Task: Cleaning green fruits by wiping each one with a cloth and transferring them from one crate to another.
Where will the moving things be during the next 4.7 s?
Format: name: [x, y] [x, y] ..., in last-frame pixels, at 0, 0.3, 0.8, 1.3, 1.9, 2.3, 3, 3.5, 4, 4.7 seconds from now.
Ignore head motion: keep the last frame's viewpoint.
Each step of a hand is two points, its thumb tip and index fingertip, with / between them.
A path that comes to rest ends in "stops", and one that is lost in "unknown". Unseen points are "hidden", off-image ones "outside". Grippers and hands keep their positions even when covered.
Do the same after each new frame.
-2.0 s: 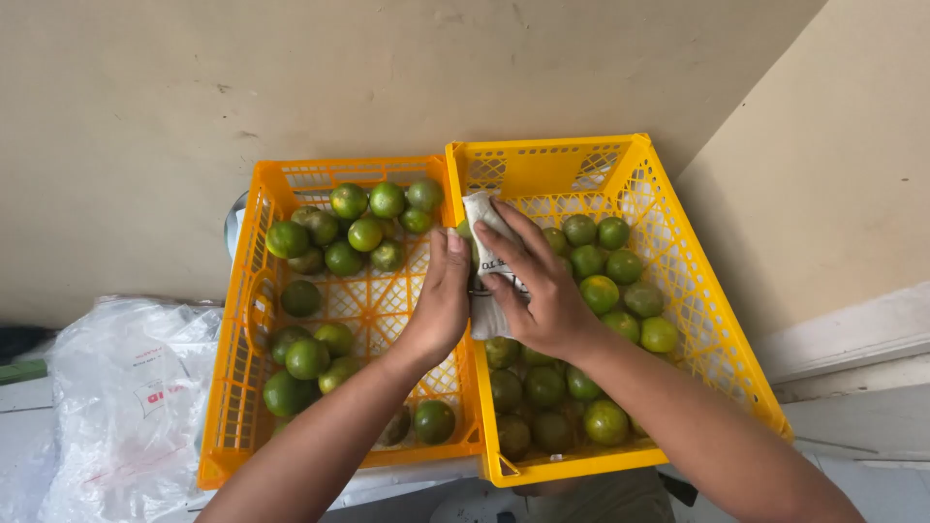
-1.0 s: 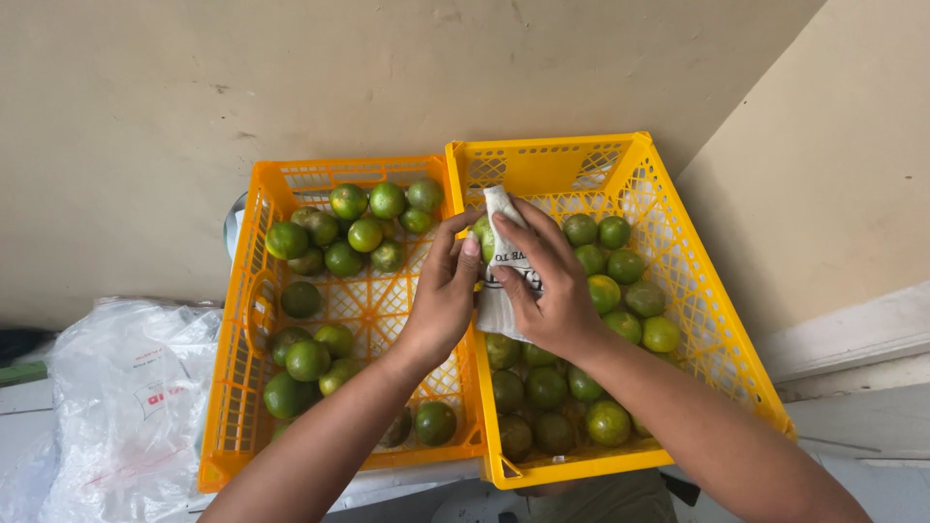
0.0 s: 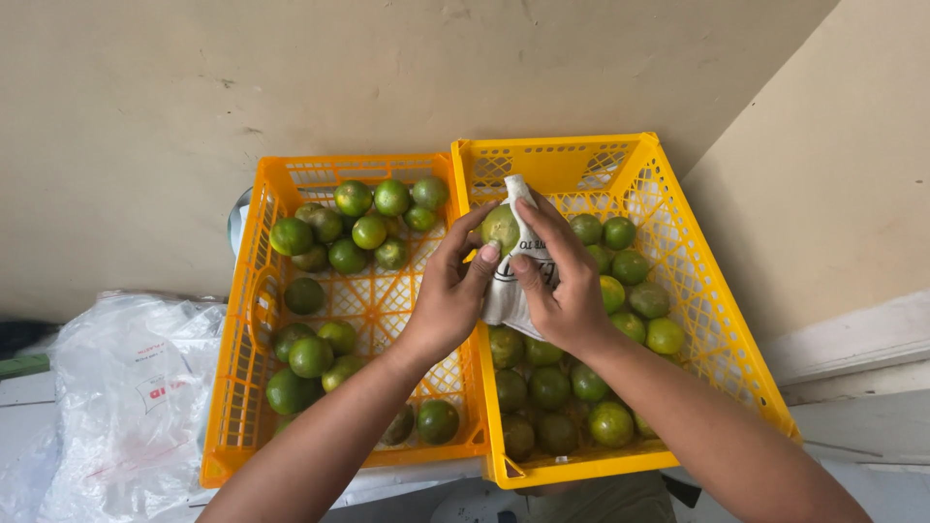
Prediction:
white cloth with black lettering: [517, 270] [513, 284] [509, 273] [508, 269] [512, 275] [509, 268] [513, 290] [512, 293] [511, 290] [512, 267]
left hand: [498, 251]/[496, 209] [504, 250]/[499, 211] [495, 243]/[498, 221] [485, 239]/[494, 221] [498, 253]/[501, 211] [479, 241]/[493, 224] [504, 260]/[505, 220] [503, 260]/[498, 231] [503, 254]/[488, 217] [482, 240]/[491, 219]
right hand: [518, 257]/[523, 204] [521, 254]/[523, 203] [507, 267]/[512, 213] [501, 270]/[515, 209] [515, 258]/[521, 207] [503, 268]/[509, 212] [522, 252]/[523, 204] [517, 254]/[516, 208] [519, 252]/[523, 203] [505, 267]/[512, 210]

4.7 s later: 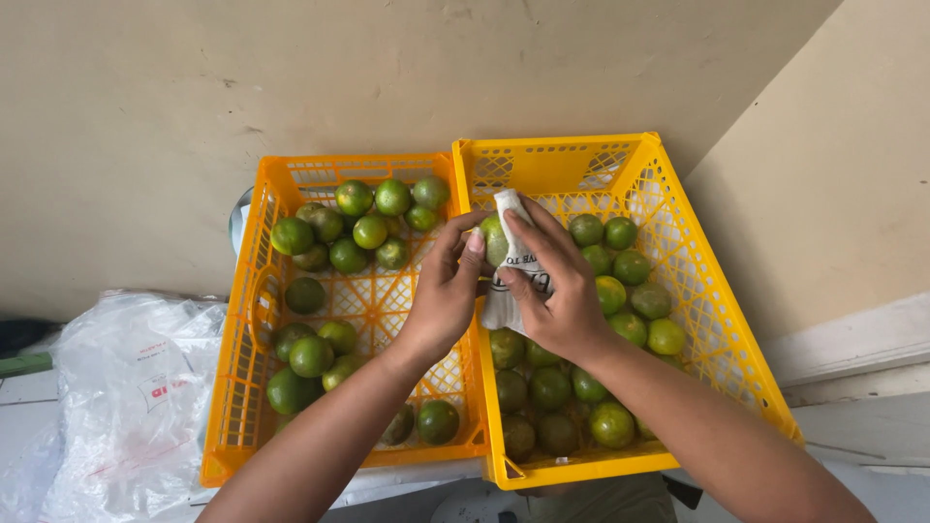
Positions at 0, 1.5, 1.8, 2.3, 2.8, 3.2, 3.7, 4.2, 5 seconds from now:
white cloth with black lettering: [511, 269] [509, 287] [511, 277] [511, 268] [514, 290] [508, 269] [514, 288] [511, 274] [514, 290]
left hand: [483, 241]/[492, 220] [487, 243]/[488, 215] [493, 250]/[499, 221] [497, 248]/[493, 218] [503, 263]/[503, 207] [479, 232]/[497, 246] [500, 251]/[505, 216] [497, 247]/[494, 213] [497, 253]/[502, 216]
right hand: [505, 268]/[512, 212] [509, 265]/[520, 205] [508, 271]/[514, 216] [501, 275]/[503, 224] [516, 264]/[525, 203] [491, 286]/[498, 230] [508, 264]/[525, 205] [503, 266]/[515, 211] [515, 259]/[525, 203]

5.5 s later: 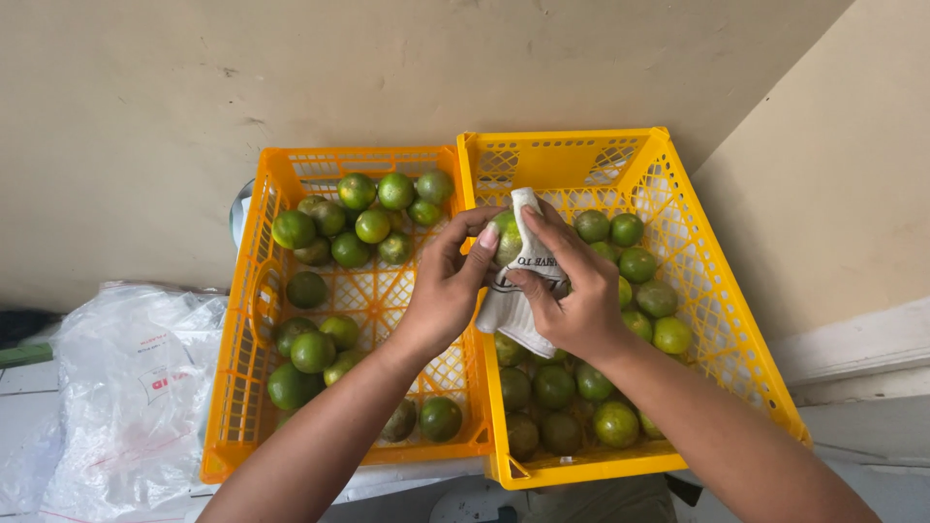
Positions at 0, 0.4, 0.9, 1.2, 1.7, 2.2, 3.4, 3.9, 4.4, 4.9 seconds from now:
left hand: [489, 234]/[504, 218] [486, 232]/[498, 219] [489, 237]/[496, 215] [478, 229]/[496, 218] [490, 236]/[509, 219] [501, 244]/[506, 215] [489, 237]/[493, 201] [504, 252]/[506, 213] [505, 246]/[504, 206] [494, 236]/[493, 218]
right hand: [511, 268]/[528, 211] [508, 276]/[522, 219] [508, 277]/[521, 221] [522, 260]/[517, 220] [536, 246]/[530, 216] [536, 247]/[529, 219] [519, 260]/[517, 219] [535, 251]/[530, 205] [523, 265]/[532, 204] [506, 278]/[509, 223]

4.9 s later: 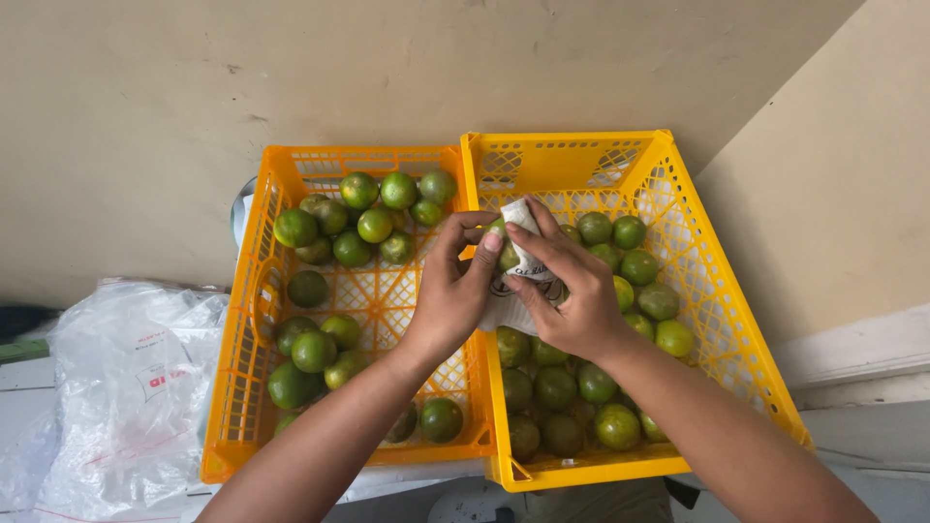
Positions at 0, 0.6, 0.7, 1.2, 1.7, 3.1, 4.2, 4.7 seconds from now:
white cloth with black lettering: [519, 272] [525, 277] [528, 288] [523, 279] [524, 274] [521, 292] [531, 297] [540, 298]
left hand: [498, 237]/[497, 219] [482, 228]/[502, 218] [517, 265]/[522, 226] [500, 239]/[503, 224] [494, 235]/[500, 221] [510, 250]/[512, 227] [507, 248]/[514, 231] [488, 235]/[515, 229]
right hand: [510, 279]/[514, 223] [513, 281]/[519, 224] [530, 269]/[530, 214] [516, 277]/[525, 216] [512, 280]/[513, 226] [524, 263]/[520, 226] [538, 250]/[528, 220] [546, 239]/[533, 218]

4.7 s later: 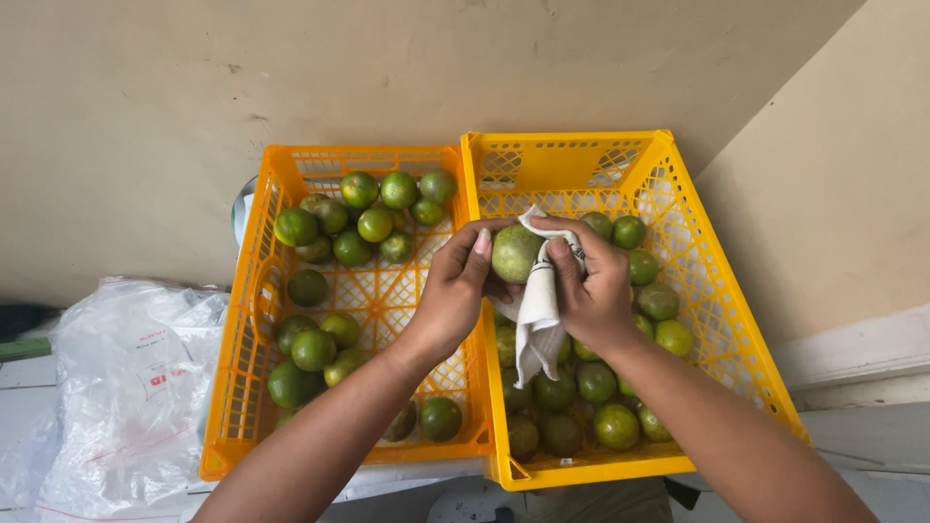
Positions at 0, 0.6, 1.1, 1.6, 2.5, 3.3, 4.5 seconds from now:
white cloth with black lettering: [541, 298] [534, 293] [531, 290] [536, 284] [525, 301] [534, 300] [528, 278]
left hand: [488, 235]/[515, 229] [510, 251]/[504, 218] [509, 246]/[506, 210] [510, 249]/[506, 208] [511, 253]/[509, 210] [519, 264]/[517, 223] [515, 257]/[511, 216]
right hand: [546, 240]/[533, 219] [539, 240]/[533, 213] [538, 243]/[534, 213] [545, 244]/[542, 215] [537, 255]/[543, 201] [554, 245]/[540, 207] [531, 256]/[530, 206]

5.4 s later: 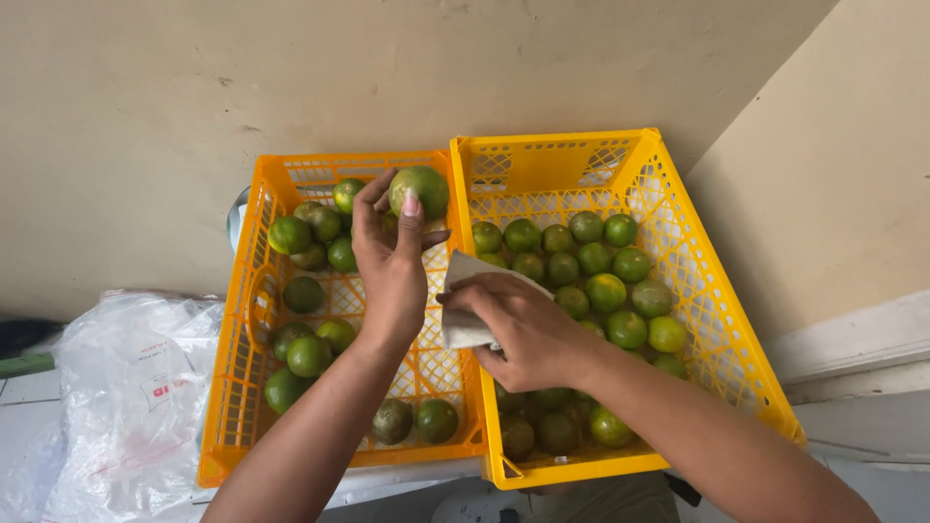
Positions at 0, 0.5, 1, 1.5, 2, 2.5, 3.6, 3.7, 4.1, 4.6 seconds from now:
green citrus fruit: [418, 193] [414, 191] [414, 193] [439, 208] [471, 219] [492, 235] [498, 195] [492, 196] [481, 206] [483, 203]
white cloth with black lettering: [480, 295] [513, 236] [467, 303] [470, 366] [482, 363] stops
left hand: [412, 197]/[396, 170] [408, 193]/[390, 166] [409, 195]/[390, 170] [444, 208]/[422, 182] [478, 233]/[457, 199] [500, 255]/[483, 206] [482, 254]/[460, 217] stops
right hand: [477, 345]/[448, 305] [546, 263]/[506, 224] [494, 377]/[449, 364] [466, 353]/[458, 332] [504, 248]/[505, 228] [510, 235]/[501, 220] [493, 199]/[510, 181] [489, 197]/[510, 177] [474, 205]/[491, 190] [477, 209]/[495, 186]

